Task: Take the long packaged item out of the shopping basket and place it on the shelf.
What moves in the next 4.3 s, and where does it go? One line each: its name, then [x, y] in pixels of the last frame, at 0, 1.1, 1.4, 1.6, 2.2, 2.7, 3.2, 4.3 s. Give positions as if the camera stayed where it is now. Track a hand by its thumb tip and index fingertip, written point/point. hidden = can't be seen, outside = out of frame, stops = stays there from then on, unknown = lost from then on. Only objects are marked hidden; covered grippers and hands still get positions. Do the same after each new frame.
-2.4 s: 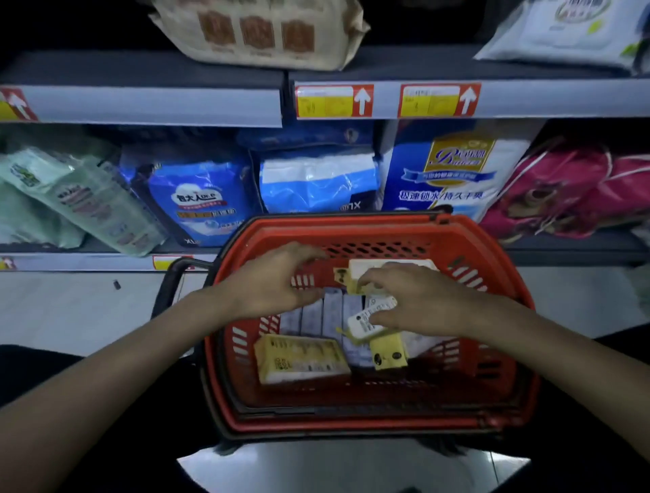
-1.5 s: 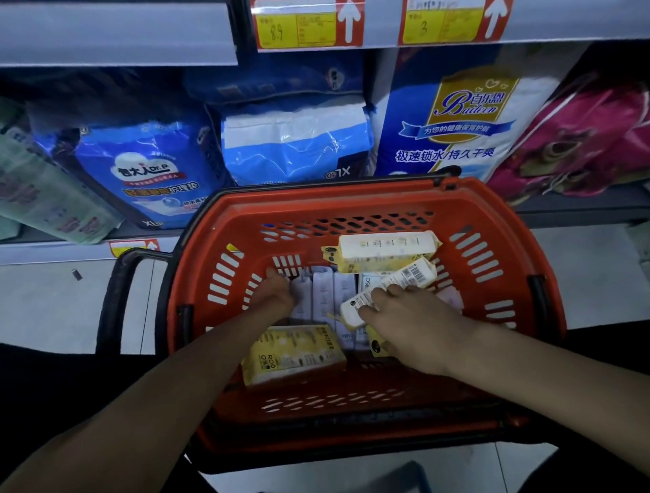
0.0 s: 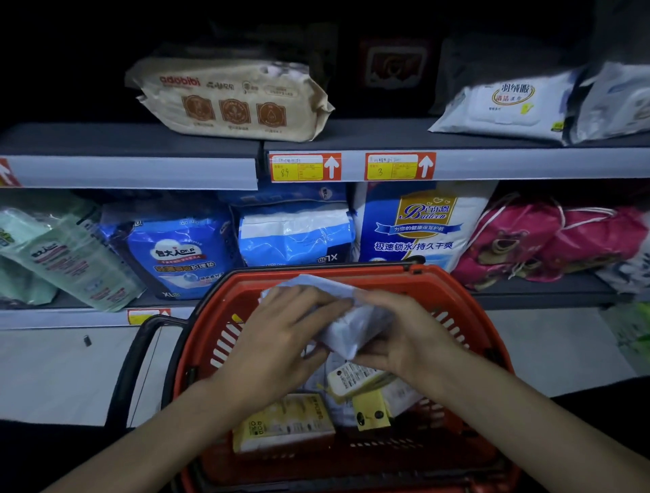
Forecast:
long pale blue tissue multipack: [330, 310] [321, 206] [334, 141] [347, 81] outside outside outside outside
yellow and white tissue multipack with barcode: [361, 376] [361, 376] [361, 376] [361, 376] [361, 376] [361, 376] [361, 376] [366, 358]
left hand: [331, 342]/[345, 302] [257, 164]/[263, 166] [263, 37]/[267, 50] outside outside outside [300, 235]/[287, 165] [311, 367]/[294, 363]
right hand: [347, 300]/[341, 310] [392, 271]/[386, 223] [410, 241]/[398, 181] [464, 184]/[432, 102] outside outside [368, 238]/[376, 153] [382, 404]/[355, 370]

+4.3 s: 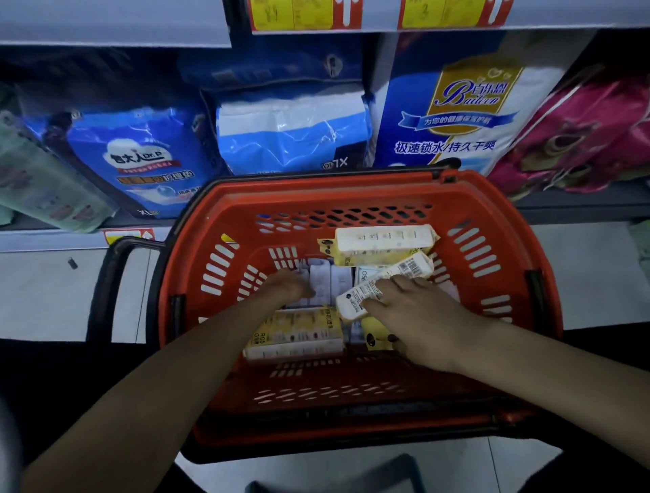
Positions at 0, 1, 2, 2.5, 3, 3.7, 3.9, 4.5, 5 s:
long pale blue tissue multipack: [301, 286] [287, 266] [359, 140] [448, 12] hidden hidden hidden hidden hidden
yellow and white tissue multipack with barcode: [386, 286] [400, 323] [400, 323] [400, 323] [400, 323] [400, 323] [400, 323] [400, 323] [382, 301]
left hand: [316, 289]/[297, 285] [274, 272]/[288, 241] [303, 161]/[299, 135] outside unknown
right hand: [398, 329]/[367, 294] [346, 293]/[337, 221] [443, 164]/[422, 115] [608, 113]/outside unknown

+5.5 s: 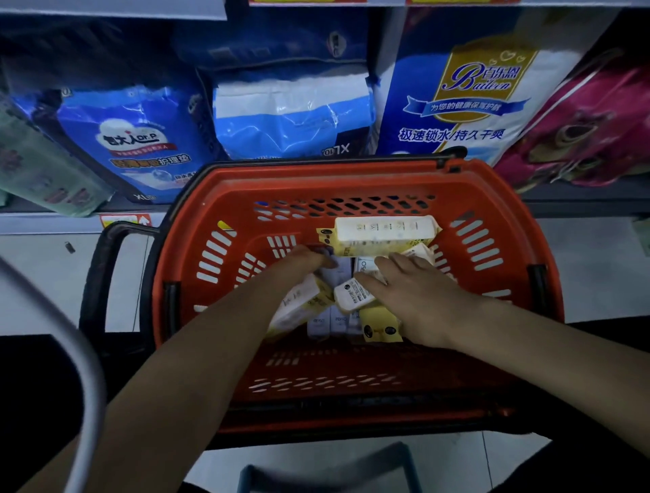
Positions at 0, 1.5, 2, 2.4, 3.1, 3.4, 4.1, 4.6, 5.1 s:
long pale blue tissue multipack: [320, 300] [324, 338] hidden hidden hidden hidden hidden hidden hidden
yellow and white tissue multipack with barcode: [378, 280] [438, 377] stops
left hand: [334, 267]/[322, 263] [319, 237]/[308, 237] [280, 119]/[309, 124] [217, 60]/[303, 114] [293, 128]/[307, 130] [303, 115]/[314, 62] [471, 103]/outside unknown
right hand: [404, 312]/[358, 263] [346, 297]/[350, 202] [351, 243]/[357, 188] [422, 184]/[417, 124] [438, 159]/[503, 69] [326, 256]/[385, 83] [580, 69]/outside unknown

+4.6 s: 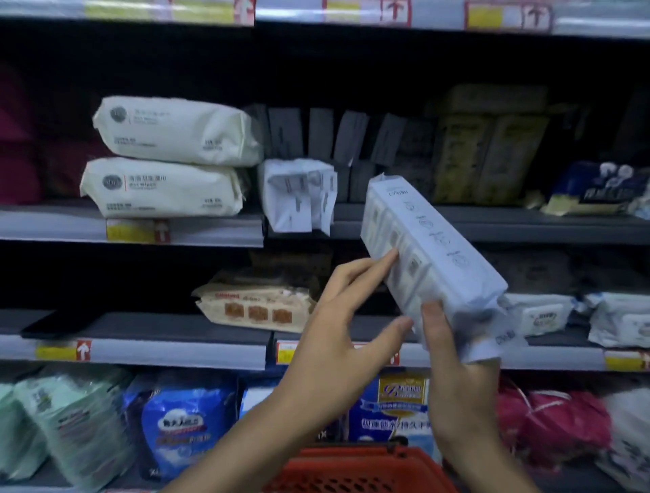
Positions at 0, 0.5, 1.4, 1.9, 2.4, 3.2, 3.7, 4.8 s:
long pale blue tissue multipack: [435, 264] [356, 190] [359, 199] stops
long pale blue tissue multipack: outside outside outside outside outside outside outside [329, 481]
left hand: [405, 319]/[396, 252] [352, 234]/[363, 214] [319, 403]/[315, 307] outside/[303, 479] outside outside outside [268, 427]/[287, 431]
right hand: [424, 299]/[436, 276] [344, 198]/[358, 210] [357, 409]/[373, 311] outside/[351, 470] outside outside outside outside/[345, 459]

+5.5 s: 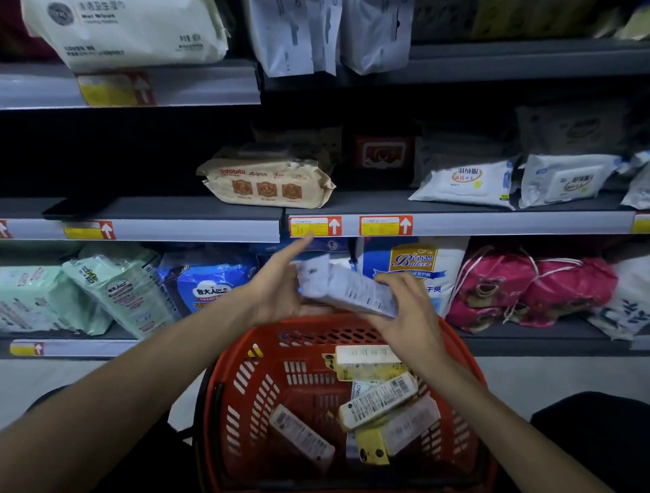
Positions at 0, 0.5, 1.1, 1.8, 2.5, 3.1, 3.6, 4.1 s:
long pale blue tissue multipack: [347, 289] [339, 267] [353, 228] outside [417, 3] [421, 13] stops
left hand: [323, 252]/[336, 273] [335, 295]/[347, 298] [357, 269]/[360, 257] [530, 63]/[529, 64] [386, 90]/[384, 59] [353, 265]/[346, 209] [321, 384]/[324, 368] [326, 397]/[328, 389]
right hand: [372, 313]/[373, 283] [374, 282]/[397, 253] [364, 291]/[390, 244] [549, 89]/outside [416, 92]/[427, 19] [390, 285]/[383, 219] [364, 414]/[351, 372] [361, 432]/[354, 399]

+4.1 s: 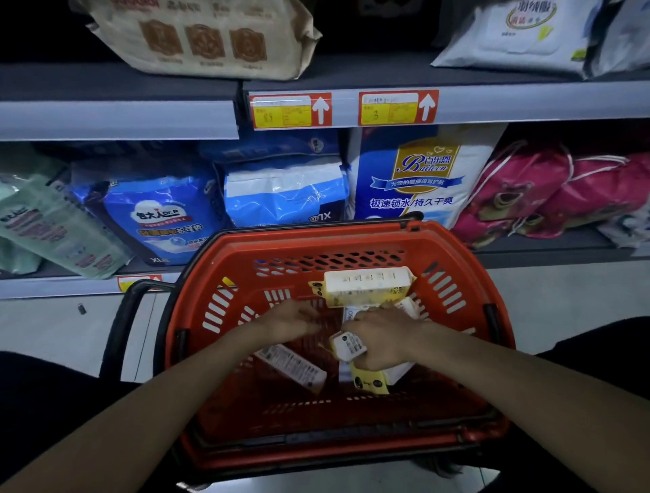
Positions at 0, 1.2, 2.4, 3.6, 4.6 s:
long pale blue tissue multipack: [352, 320] [378, 341] [316, 303] outside hidden
yellow and white tissue multipack with barcode: [371, 333] [417, 334] hidden hidden hidden
left hand: [316, 329]/[318, 319] [374, 361]/[362, 357] [314, 278]/[311, 292] [521, 49]/outside outside
right hand: [358, 365]/[348, 329] [429, 361]/[391, 343] [337, 327]/[328, 268] outside outside

